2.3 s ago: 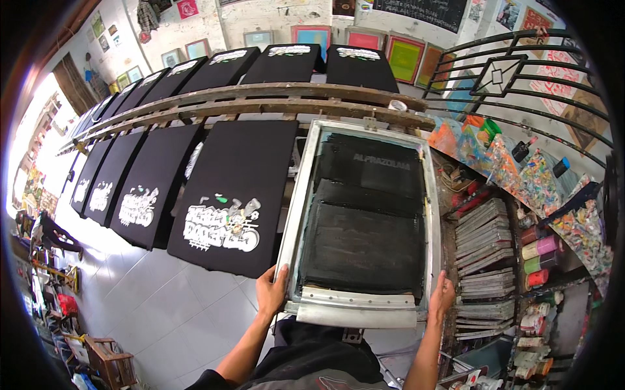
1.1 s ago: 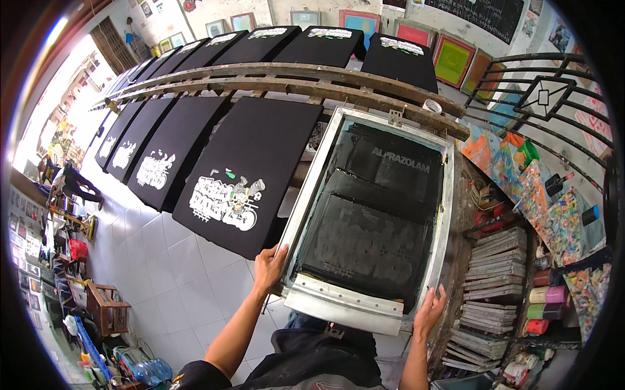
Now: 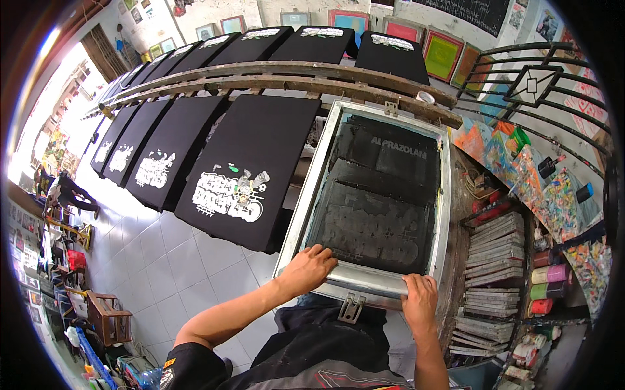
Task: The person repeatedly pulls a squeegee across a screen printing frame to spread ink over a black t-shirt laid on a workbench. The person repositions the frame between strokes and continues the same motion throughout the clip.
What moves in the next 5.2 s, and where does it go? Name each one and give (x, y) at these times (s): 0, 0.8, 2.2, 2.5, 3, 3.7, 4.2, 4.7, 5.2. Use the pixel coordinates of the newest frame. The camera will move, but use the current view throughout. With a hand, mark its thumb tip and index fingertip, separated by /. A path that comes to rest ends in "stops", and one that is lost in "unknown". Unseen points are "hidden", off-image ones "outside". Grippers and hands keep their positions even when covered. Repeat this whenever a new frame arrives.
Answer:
metal-handled squeegee: (363, 280) (383, 202) (357, 290) (370, 236) (366, 261) (366, 255) (380, 213) (353, 293) (353, 290)
left hand: (324, 274)/(333, 262) (343, 199)/(352, 184) (322, 276)/(331, 270) (331, 225)/(347, 216) (319, 253)/(335, 239) (327, 243)/(342, 234) (335, 211)/(341, 196) (311, 303)/(327, 275) (280, 261)/(279, 267)
right hand: (404, 291)/(406, 279) (422, 217)/(419, 203) (400, 296)/(398, 288) (412, 242)/(408, 234) (411, 272)/(408, 260) (408, 262)/(405, 252) (421, 234)/(419, 221) (395, 309)/(392, 288) (430, 285)/(444, 283)

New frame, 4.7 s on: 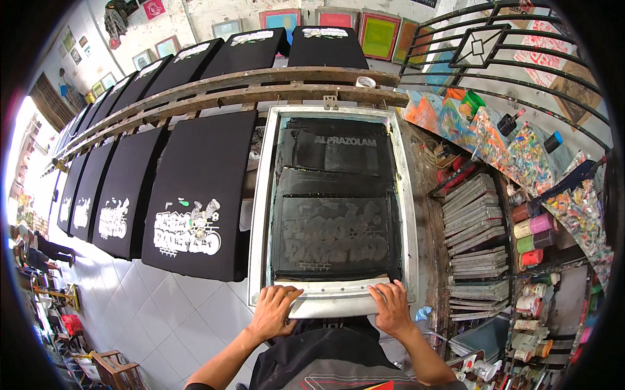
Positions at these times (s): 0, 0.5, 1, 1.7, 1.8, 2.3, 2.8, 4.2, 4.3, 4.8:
aluminium screen printing frame with black ink: (333, 202) (334, 205) (335, 204) (335, 204) (335, 204) (335, 204) (335, 204) (346, 206) (365, 203) (463, 208)
metal-handled squeegee: (332, 299) (332, 295) (336, 295) (338, 293) (339, 280) (343, 188) (338, 301) (347, 305) (365, 307) (459, 298)
left hand: (293, 320)/(300, 290) (252, 285)/(254, 290) (303, 314)/(302, 289) (298, 290)/(305, 281) (298, 277)/(304, 269) (306, 200)/(302, 183) (289, 313)/(304, 291) (259, 266)/(262, 279) (280, 267)/(278, 275) (417, 262)/(407, 266)
right hand: (379, 305)/(370, 287) (410, 272)/(424, 265) (379, 309)/(374, 287) (384, 288)/(380, 281) (384, 277)/(380, 269) (382, 198)/(384, 190) (386, 299)/(377, 289) (432, 253)/(422, 258) (449, 256)/(437, 260) (519, 261)/(507, 267)

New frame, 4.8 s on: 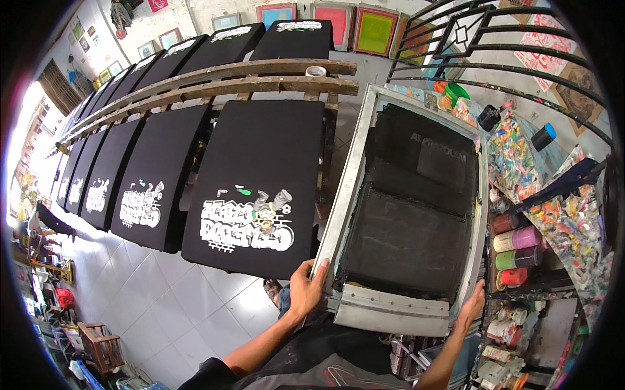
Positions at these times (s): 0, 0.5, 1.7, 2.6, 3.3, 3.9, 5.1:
aluminium screen printing frame with black ink: (410, 207) (406, 162) (372, 44) (358, 15) (353, 3) outside (295, 21)
metal-handled squeegee: (393, 312) (415, 256) (413, 86) (394, 42) (379, 23) (350, 9) (310, 15)
left hand: (325, 261)/(322, 264) (344, 214)/(339, 221) (362, 68)/(356, 79) (356, 31)/(353, 39) (346, 12)/(343, 19) (330, 10)/(329, 16) (338, 21)/(339, 25)
right hand: (484, 280)/(470, 286) (488, 214)/(476, 221) (441, 58)/(437, 68) (411, 20)/(411, 30) (397, 9)/(398, 18) outside/(345, 1) (270, 13)/(270, 19)

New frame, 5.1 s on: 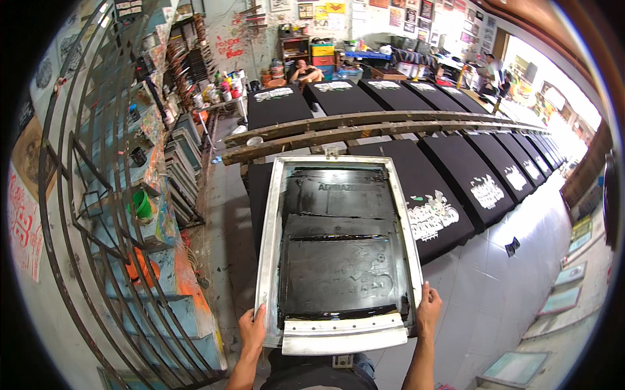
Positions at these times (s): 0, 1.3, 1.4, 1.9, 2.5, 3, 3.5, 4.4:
aluminium screen printing frame with black ink: (338, 246) (308, 237) stops
metal-handled squeegee: (344, 334) (331, 307) (331, 305) (326, 296) (309, 228) (311, 231) (329, 297) (331, 297)
left hand: (262, 305)/(265, 311) (252, 296)/(257, 312) (251, 297)/(256, 311) (301, 306)/(291, 290) (276, 242)/(279, 228) (282, 247)/(282, 240) (292, 313)/(298, 294) (295, 309)/(300, 299)
right hand: (426, 283)/(421, 289) (388, 251)/(390, 251) (386, 249)/(391, 244) (373, 296)/(363, 284) (347, 221)/(340, 215) (352, 225)/(346, 221) (370, 284)/(364, 279) (368, 286)/(365, 280)

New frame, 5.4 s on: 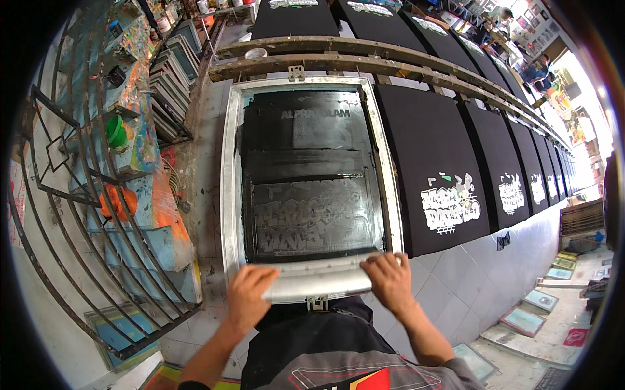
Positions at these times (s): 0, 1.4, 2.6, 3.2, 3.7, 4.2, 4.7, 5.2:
aluminium screen printing frame with black ink: (309, 177) (309, 177) (304, 182) (445, 209) (460, 210) (431, 175) (431, 172) (428, 171)
metal-handled squeegee: (317, 279) (315, 252) (318, 277) (441, 305) (462, 295) (454, 256) (451, 253) (445, 255)
left hand: (265, 290)/(277, 273) (265, 266)/(277, 246) (223, 252)/(228, 268) (394, 274)/(381, 274) (422, 270)/(410, 272) (395, 245)/(389, 258) (391, 240)/(382, 251) (386, 240)/(373, 245)
right hand: (370, 272)/(364, 264) (373, 246)/(363, 238) (405, 232)/(400, 234) (500, 276)/(481, 283) (510, 265)/(494, 271) (500, 214)/(490, 226) (495, 212)/(486, 222) (488, 214)/(483, 217)

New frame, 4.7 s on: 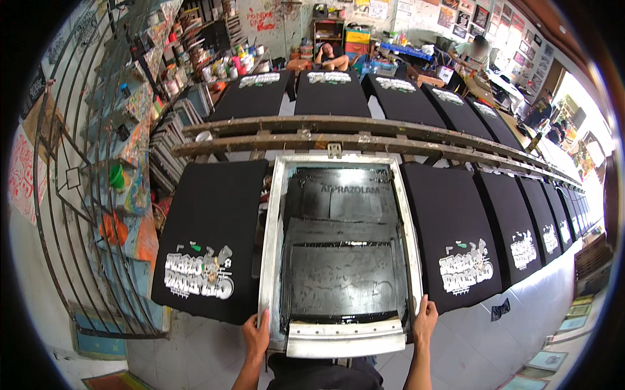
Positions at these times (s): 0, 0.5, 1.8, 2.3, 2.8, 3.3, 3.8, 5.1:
metal-handled squeegee: (346, 338) (343, 339) (340, 334) (343, 333) (343, 333) (336, 333) (339, 324) (344, 256)
left hand: (266, 310)/(264, 318) (265, 310)/(261, 312) (259, 302)/(253, 301) (255, 301)/(249, 299) (261, 301)/(254, 299) (262, 302)/(252, 300) (321, 335)/(306, 312) (308, 262)/(313, 249)
right hand: (425, 296)/(418, 306) (415, 298)/(414, 301) (369, 351)/(373, 333) (504, 244)/(504, 227) (479, 254)/(489, 246) (376, 347)/(377, 337) (381, 332)/(382, 318) (388, 259)/(382, 250)

